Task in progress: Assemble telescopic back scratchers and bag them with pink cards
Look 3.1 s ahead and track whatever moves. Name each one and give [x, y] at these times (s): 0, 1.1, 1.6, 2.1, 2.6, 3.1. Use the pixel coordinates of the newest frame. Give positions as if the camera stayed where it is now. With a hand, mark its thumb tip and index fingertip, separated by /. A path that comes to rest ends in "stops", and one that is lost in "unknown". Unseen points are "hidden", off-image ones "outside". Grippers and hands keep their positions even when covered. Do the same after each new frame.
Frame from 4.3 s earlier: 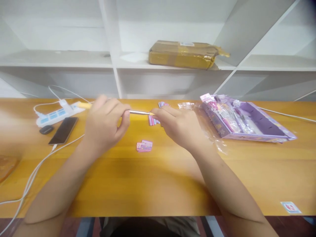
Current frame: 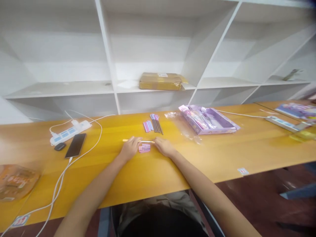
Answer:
telescopic metal back scratcher with yellow ends: [140, 141] [143, 139] [142, 139] [147, 112] [145, 110] [144, 114]
left hand: [141, 142]/[142, 139] [141, 141]/[143, 138] [140, 140]/[143, 139] [105, 115]/[104, 115] [104, 113]/[103, 112] [110, 114]/[109, 113]
right hand: [154, 143]/[153, 143] [155, 142]/[154, 141] [159, 144]/[156, 143] [216, 111]/[209, 110] [206, 110]/[203, 110] [203, 115]/[205, 116]

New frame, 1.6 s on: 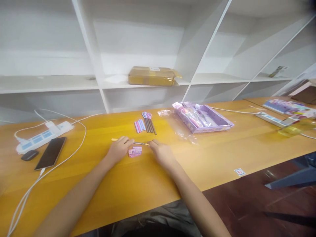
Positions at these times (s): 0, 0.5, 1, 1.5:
telescopic metal back scratcher with yellow ends: [131, 142] [135, 110] [132, 109] [132, 114]
left hand: [129, 143]/[132, 142] [82, 115]/[82, 116] [78, 113]/[78, 113] [87, 115]/[87, 114]
right hand: [151, 147]/[147, 146] [210, 107]/[203, 107] [200, 107]/[196, 106] [196, 112]/[198, 114]

